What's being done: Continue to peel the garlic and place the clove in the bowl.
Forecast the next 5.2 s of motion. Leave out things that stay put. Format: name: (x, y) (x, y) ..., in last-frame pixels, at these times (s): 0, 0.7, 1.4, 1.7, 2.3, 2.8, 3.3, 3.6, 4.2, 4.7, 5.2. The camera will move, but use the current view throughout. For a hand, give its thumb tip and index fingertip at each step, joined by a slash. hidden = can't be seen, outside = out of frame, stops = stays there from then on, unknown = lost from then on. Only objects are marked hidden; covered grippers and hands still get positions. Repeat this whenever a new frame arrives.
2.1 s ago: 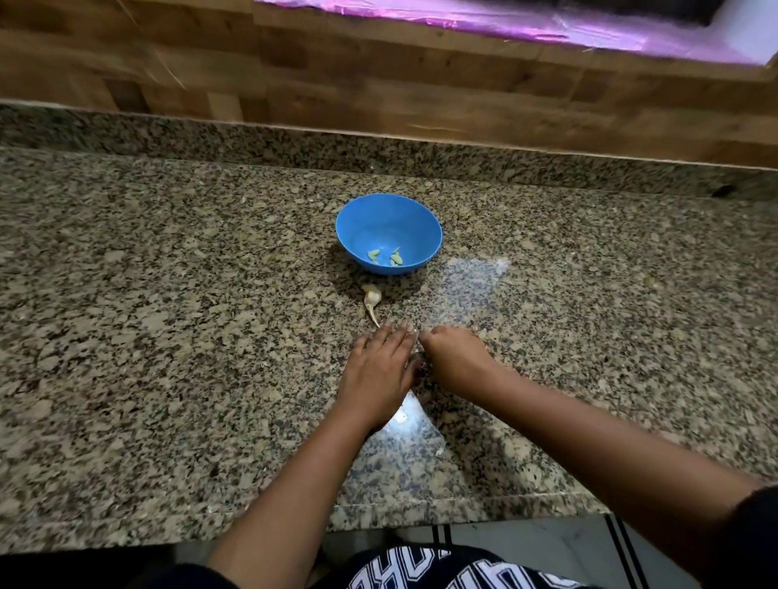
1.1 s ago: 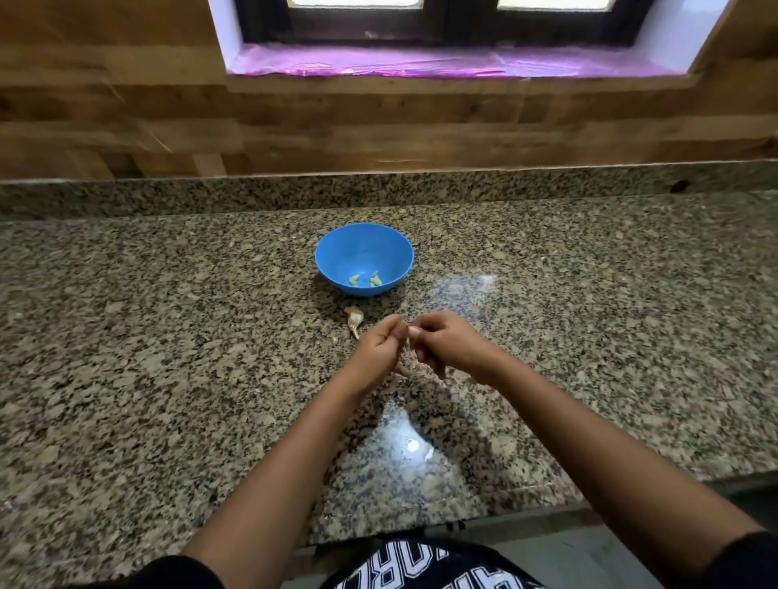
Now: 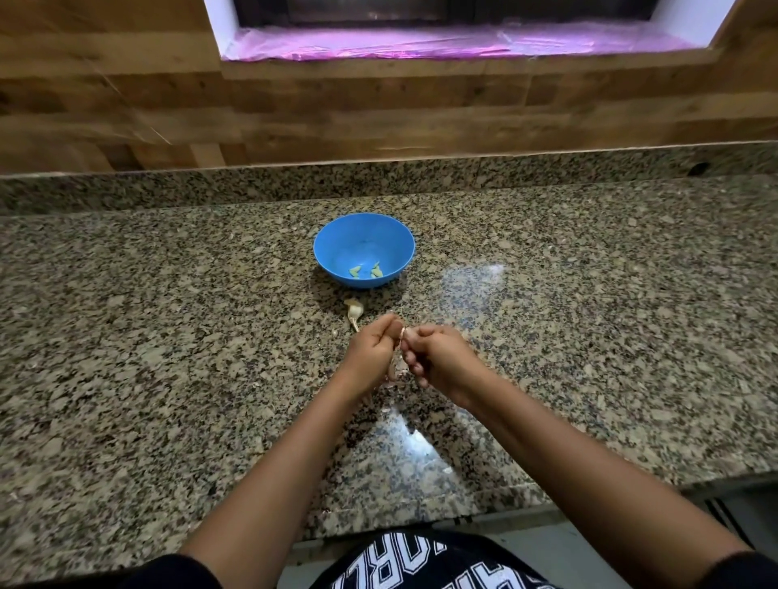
left hand: (397, 323)/(406, 340) (400, 330)/(410, 346) (398, 329)/(398, 344) (394, 351)/(392, 352) (400, 347)/(390, 344) (398, 334)/(400, 332) (392, 331)/(391, 336) (400, 333)/(403, 333) (399, 331)/(402, 331) (406, 331)/(403, 332) (406, 330)/(406, 331)
right hand: (405, 334)/(403, 347) (412, 347)/(402, 347) (404, 338)/(395, 343) (410, 340)/(410, 336) (407, 344)/(411, 338) (400, 338)/(403, 338) (411, 334)/(407, 329) (409, 338)/(409, 334) (410, 335)/(405, 326) stops

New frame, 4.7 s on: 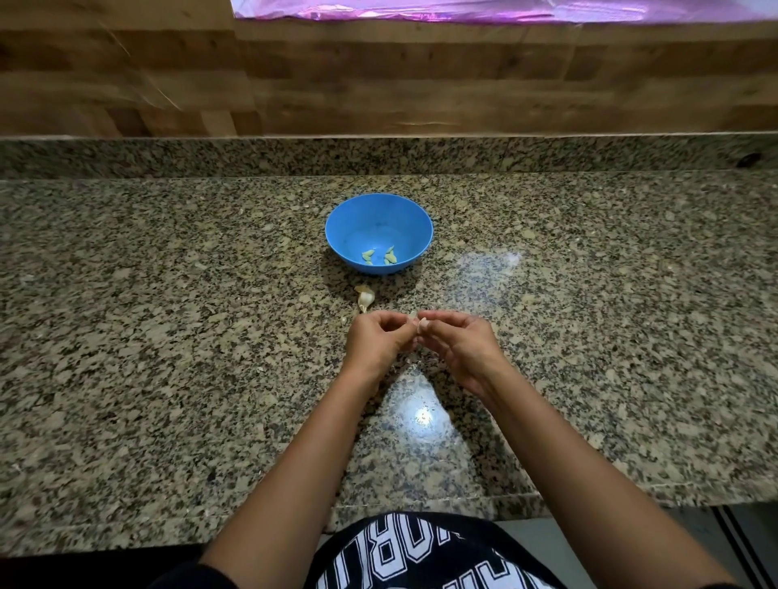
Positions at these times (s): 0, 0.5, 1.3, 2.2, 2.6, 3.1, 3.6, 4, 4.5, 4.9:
small garlic clove: (422, 323) (419, 321) (437, 321) (429, 322) (431, 327) (431, 326) (421, 323) (423, 320) (432, 319) (450, 304)
left hand: (418, 324)/(415, 324) (418, 322)/(418, 323) (399, 323)/(398, 322) (418, 324)/(420, 322) (404, 324)/(404, 319) (403, 330)/(406, 327) (422, 323)/(421, 322) (424, 327)/(420, 321) (430, 326)/(431, 318) (415, 316)/(423, 309)
right hand: (421, 326)/(417, 319) (420, 328)/(416, 317) (438, 325)/(434, 313) (430, 322)/(425, 317) (434, 329)/(423, 319) (434, 330)/(426, 323) (422, 330)/(421, 322) (427, 325)/(422, 319) (436, 322)/(430, 318) (450, 307)/(450, 308)

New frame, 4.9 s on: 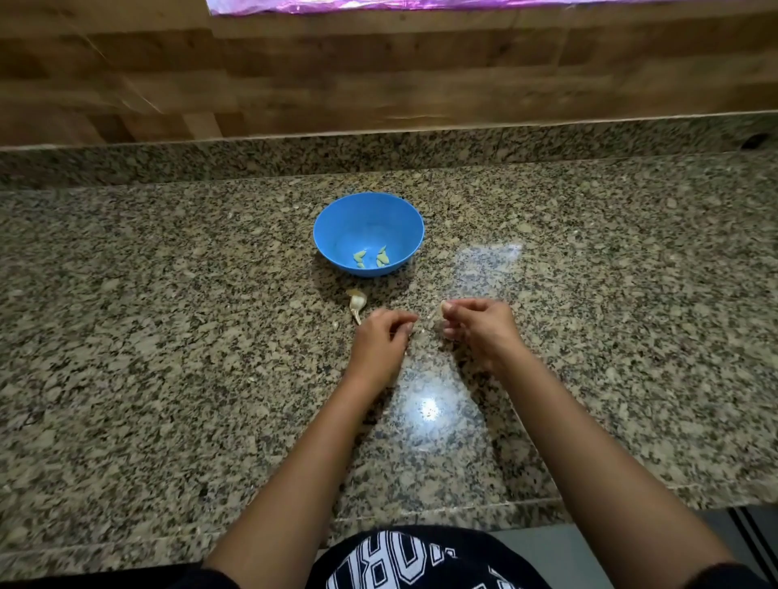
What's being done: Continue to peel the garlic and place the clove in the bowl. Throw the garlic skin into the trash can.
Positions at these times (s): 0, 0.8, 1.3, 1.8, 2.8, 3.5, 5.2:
small garlic clove: (444, 306) (447, 289) stops
bits of garlic skin: hidden (398, 342) (376, 353) (414, 350) (438, 351) outside hidden
left hand: (408, 320)/(416, 312) (381, 331)/(384, 309) (367, 350)/(362, 328) (380, 346)/(340, 305) (397, 388)/(408, 370) outside unknown
right hand: (444, 308)/(443, 310) (400, 365)/(432, 317) (374, 357)/(375, 335) (410, 373)/(399, 366) (440, 352)/(436, 346) outside unknown

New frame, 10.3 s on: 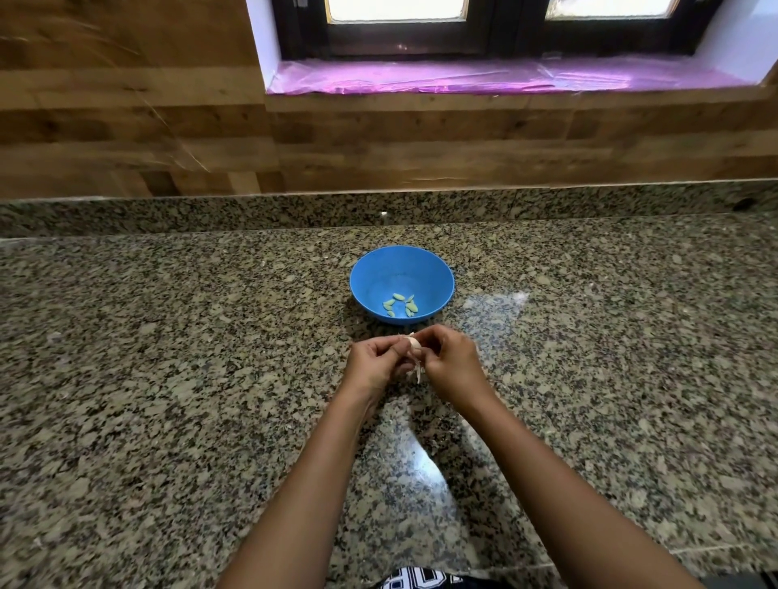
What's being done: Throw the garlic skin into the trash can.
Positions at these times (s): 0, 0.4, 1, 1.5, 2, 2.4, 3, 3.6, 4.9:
garlic bulb with stem: (413, 347) (416, 354) (397, 360) stops
plump garlic clove: hidden hidden (434, 364) (443, 374) (452, 384) (458, 391) (456, 385) (454, 378) (444, 375)
left hand: (408, 343)/(412, 342) (409, 347)/(411, 346) (388, 351)/(377, 336) (439, 409)/(432, 376) (439, 410)/(431, 376) (438, 412)/(430, 378) (439, 412)/(431, 377) (449, 375)/(447, 367) (443, 377)/(441, 376)
right hand: (416, 346)/(413, 342) (423, 351)/(415, 348) (432, 366)/(432, 365) (464, 391)/(461, 397) (459, 391)/(459, 394) (465, 393)/(459, 385) (462, 399)/(453, 391) (456, 383)/(451, 375) (447, 378)/(445, 376)

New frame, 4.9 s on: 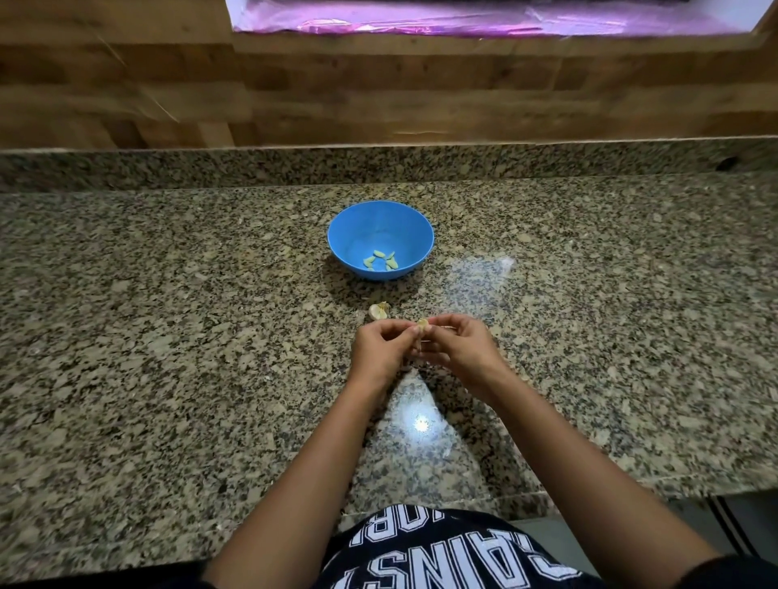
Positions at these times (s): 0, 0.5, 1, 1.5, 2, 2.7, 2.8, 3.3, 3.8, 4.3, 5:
plump garlic clove: (422, 327) (425, 332) (424, 328) (443, 325) (424, 334) (428, 335) (430, 332) (421, 334) (428, 335) (429, 338) (432, 344)
left hand: (421, 329)/(419, 329) (417, 332)/(419, 332) (419, 326)/(418, 333) (410, 336)/(409, 341) (423, 332)/(423, 326) (417, 340)/(416, 338) (417, 345)/(419, 343) (417, 331)/(422, 329) (422, 333)/(425, 329) (410, 340)/(409, 342) (426, 338)/(425, 335)
right hand: (424, 329)/(422, 328) (429, 331)/(424, 331) (423, 330)/(423, 326) (446, 322)/(435, 318) (425, 334)/(420, 329) (431, 336)/(428, 333) (432, 333)/(430, 329) (426, 337)/(421, 331) (426, 338)/(422, 330) (431, 339)/(430, 336) (429, 348)/(430, 337)

